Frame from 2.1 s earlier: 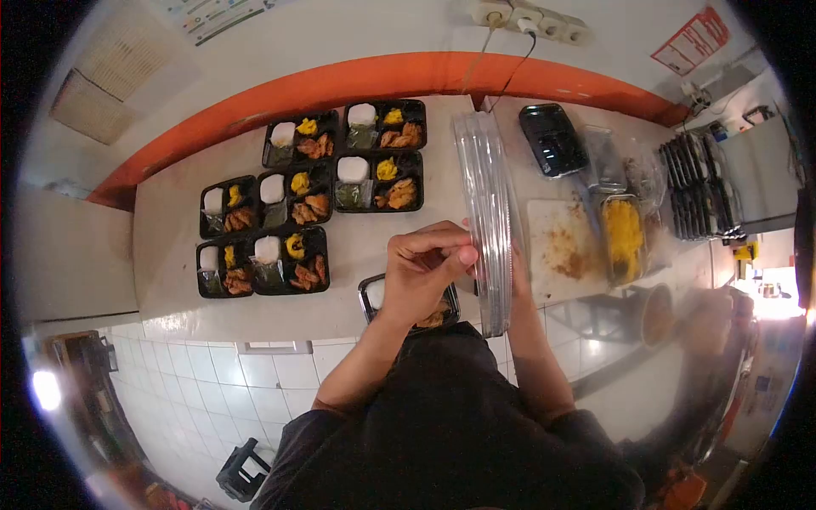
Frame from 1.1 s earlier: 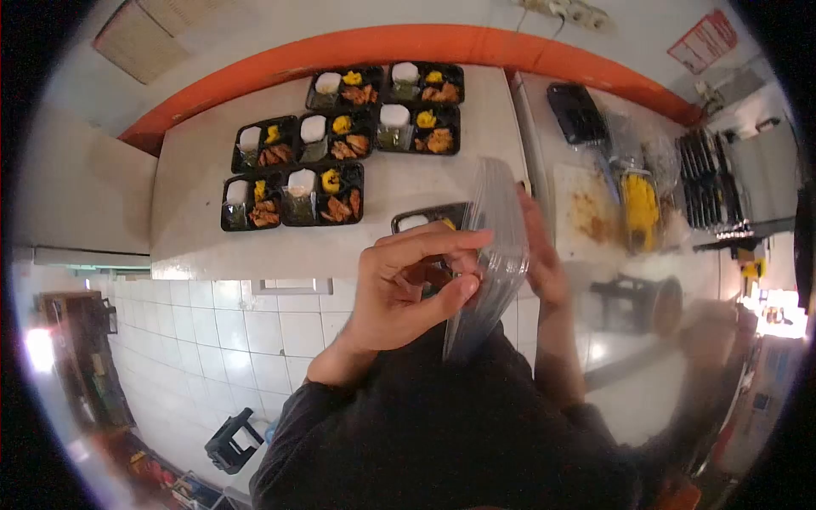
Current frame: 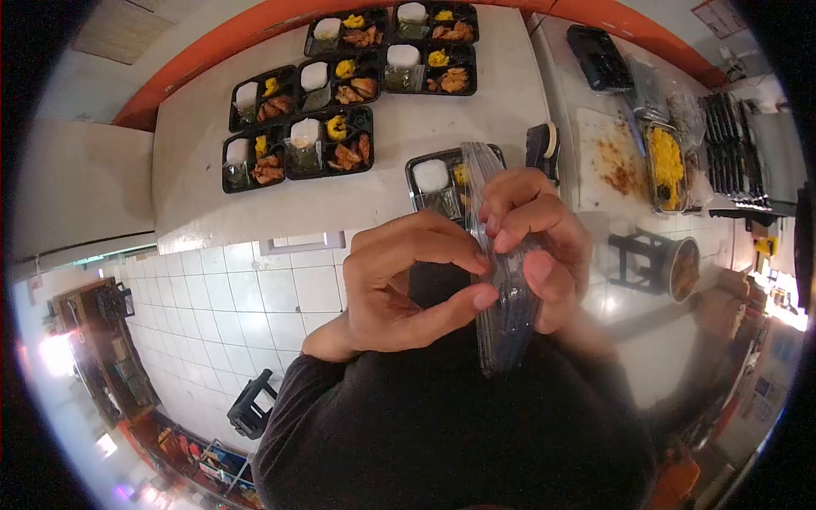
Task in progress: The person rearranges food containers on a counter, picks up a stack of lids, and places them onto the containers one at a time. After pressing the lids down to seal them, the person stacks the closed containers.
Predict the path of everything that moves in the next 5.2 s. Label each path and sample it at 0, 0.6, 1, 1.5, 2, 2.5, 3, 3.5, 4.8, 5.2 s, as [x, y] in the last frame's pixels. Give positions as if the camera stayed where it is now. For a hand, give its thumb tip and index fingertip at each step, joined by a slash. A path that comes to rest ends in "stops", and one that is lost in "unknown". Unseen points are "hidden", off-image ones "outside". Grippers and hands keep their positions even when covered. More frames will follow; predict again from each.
stack of clear plastic lids: [501, 261] [517, 228] [542, 82] [460, 191] stops
single clear plastic lid: hidden [435, 187] [346, 121] [340, 129] [434, 99] [471, 70] [507, 55] [492, 82] [461, 97] [462, 94]
black meal tray with rice, egg and chicken: [430, 70] [430, 70] [430, 70] [430, 70] [430, 70] [433, 66] [467, 90] [467, 100] [462, 101] [462, 95]
left hand: [492, 299]/[477, 261] [394, 192]/[388, 177] [262, 168]/[266, 161] [240, 157]/[249, 150] [367, 69]/[373, 70] [408, 78]/[392, 78] [447, 49]/[441, 50] [440, 61]/[434, 70] [417, 76]/[419, 63] [416, 76]/[411, 61]
right hand: [527, 261]/[499, 237] [553, 168]/[524, 170] [525, 8]/[527, 15] [405, 132]/[419, 137] [485, 68]/[484, 64] [517, 55]/[516, 53] [548, 57]/[544, 55] [536, 62]/[532, 58] [497, 77]/[493, 63] [502, 88]/[509, 77]

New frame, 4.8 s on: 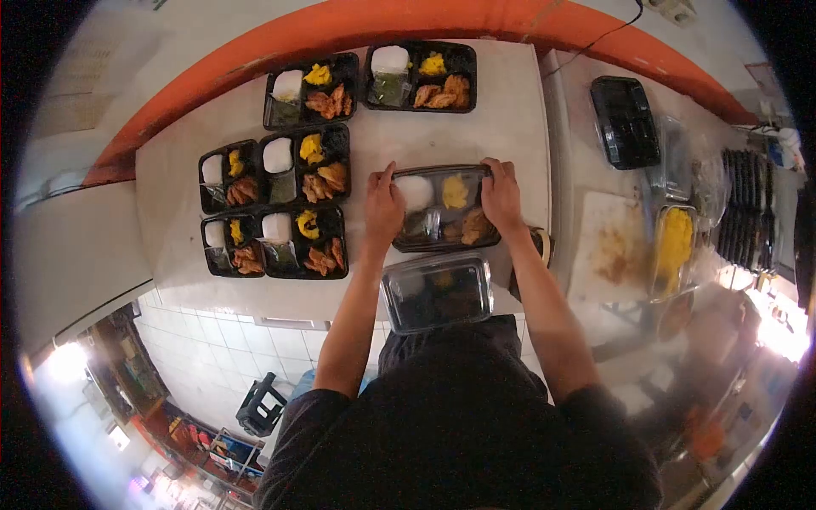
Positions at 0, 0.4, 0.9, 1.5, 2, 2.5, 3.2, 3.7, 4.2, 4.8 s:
single clear plastic lid: [444, 205] [443, 207] [444, 204] [546, 158] [488, 196] [428, 198] [433, 185] [432, 182] [434, 186] [434, 198]
black meal tray with rice, egg and chicken: [445, 209] [443, 210] [443, 207] [434, 203] [431, 200] [428, 200] [433, 188] [432, 185] [434, 188] [434, 201]
left hand: [390, 178]/[393, 156] [388, 182]/[383, 158] [391, 215]/[387, 194] [460, 227]/[466, 219] [449, 216]/[446, 195] [380, 216]/[370, 203] [387, 205]/[375, 184] [381, 162]/[373, 140] [389, 143]/[386, 145] [410, 149]/[402, 149]
right hand: [491, 172]/[489, 150] [494, 197]/[506, 175] [501, 201]/[508, 194] [594, 214]/[589, 205] [548, 206]/[542, 200] [483, 198]/[492, 188] [490, 192]/[495, 178] [488, 161]/[492, 149] [475, 133]/[481, 138] [458, 135]/[472, 147]

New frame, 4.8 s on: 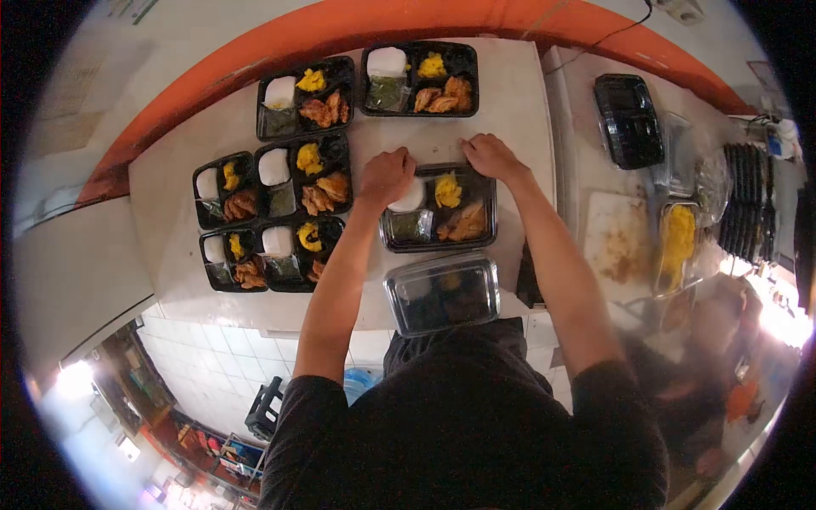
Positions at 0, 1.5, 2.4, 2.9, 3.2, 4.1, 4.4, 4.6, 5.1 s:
single clear plastic lid: [439, 207] [441, 216] [432, 213] [430, 190] [430, 191] [436, 260] [377, 271] [382, 284] [430, 303]
black meal tray with rice, egg and chicken: [439, 209] [441, 218] [432, 215] [430, 193] [430, 194] [436, 263] [378, 270] [384, 283] [439, 299]
left hand: [412, 156]/[403, 157] [414, 162]/[401, 173] [382, 212]/[372, 200] [378, 197]/[368, 185] [387, 201]/[370, 180] [382, 261]/[380, 242] [308, 298]/[325, 276] [309, 319]/[324, 295] [344, 347]/[371, 323]
right hand: [461, 140]/[475, 152] [458, 146]/[469, 156] [492, 183]/[493, 185] [485, 181]/[490, 180] [486, 181]/[488, 175] [512, 203]/[502, 192] [551, 297]/[556, 288] [540, 298]/[536, 296] [536, 323]/[538, 319]

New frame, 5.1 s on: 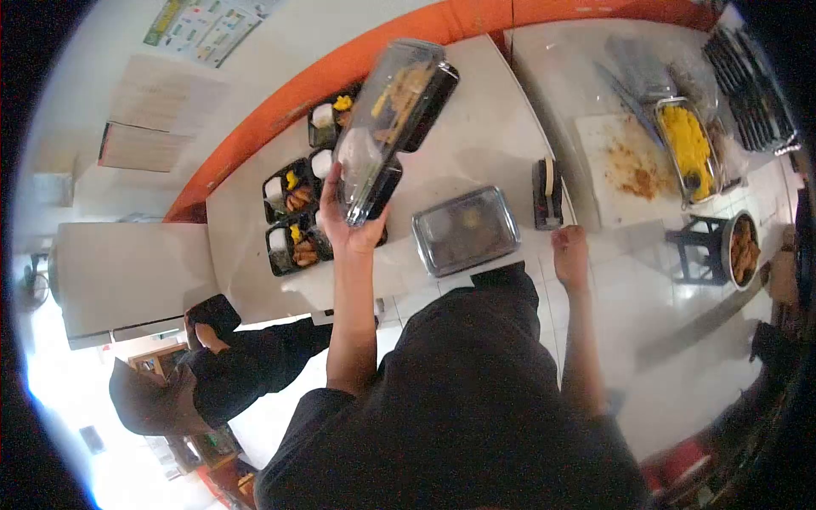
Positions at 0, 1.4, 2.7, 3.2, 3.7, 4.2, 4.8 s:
single clear plastic lid: [386, 127] [377, 121] [402, 141] [390, 149] [389, 159] [394, 162] [360, 214]
black meal tray with rice, egg and chicken: [398, 134] [387, 125] [409, 146] [401, 155] [395, 164] [399, 169] [384, 221]
left hand: [335, 166]/[351, 145] [334, 173]/[355, 145] [351, 186]/[368, 167] [343, 204]/[359, 184] [337, 215]/[357, 201] [321, 224]/[338, 201] [330, 234]/[348, 204]
right hand: [556, 235]/[558, 231] [407, 204]/[414, 194] [552, 215]/[551, 218] [534, 224]/[536, 223] [425, 183]/[457, 186] [507, 181]/[522, 170] [554, 238]/[555, 240]

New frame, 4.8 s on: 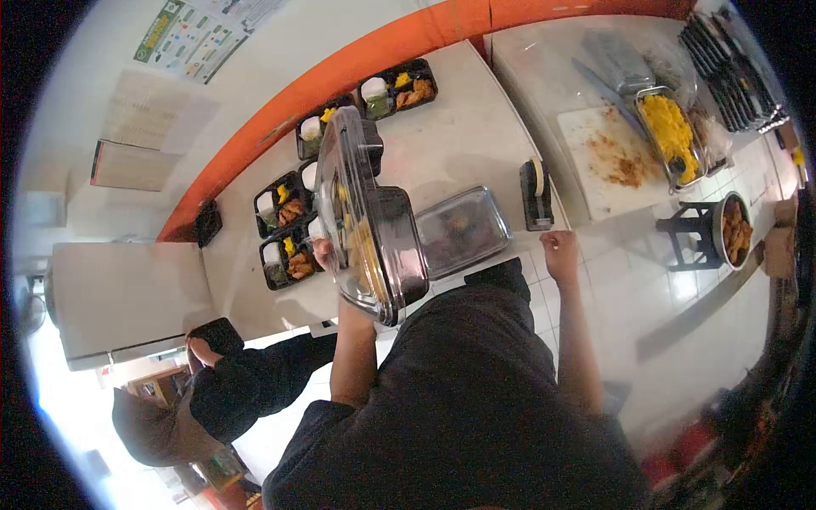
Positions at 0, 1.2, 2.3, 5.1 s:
single clear plastic lid: [353, 217] [413, 271] [363, 198] [472, 262]
black meal tray with rice, egg and chicken: [377, 222] [415, 274] [376, 203] [472, 264]
left hand: [325, 237]/[341, 207] [334, 258]/[357, 220] [337, 259]/[353, 218] unknown
right hand: [544, 232]/[546, 234] [508, 251]/[468, 217] [553, 216]/[544, 221] [535, 258]/[574, 255]

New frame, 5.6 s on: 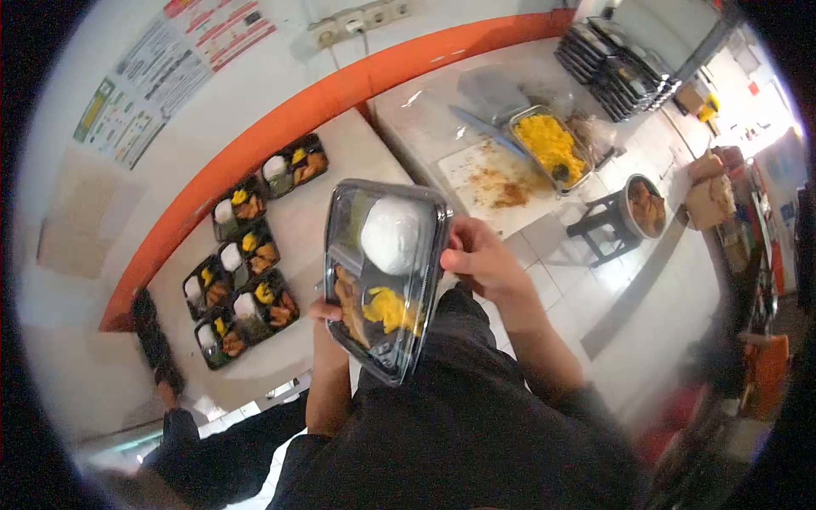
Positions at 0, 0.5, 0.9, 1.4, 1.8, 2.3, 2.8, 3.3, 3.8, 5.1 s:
stack of clear plastic lids: [366, 284] [366, 284] [366, 284] [366, 284] [366, 284] [366, 284] [365, 285] [331, 235] [336, 216] [346, 242]
single clear plastic lid: [385, 275] [480, 215] [607, 80] [636, 69] [628, 72] hidden hidden hidden hidden hidden
black meal tray with rice, egg and chicken: [386, 278] [480, 218] [608, 82] [635, 72] [628, 75] hidden hidden hidden hidden hidden
right hand: [445, 254]/[439, 243] [553, 166]/[525, 158] [641, 94]/[635, 96] [649, 75]/[653, 84] [645, 83]/[653, 91] [592, 77]/[590, 73] [383, 257]/[379, 232] [353, 205]/[355, 193] [346, 187]/[338, 194] [355, 208]/[354, 206]

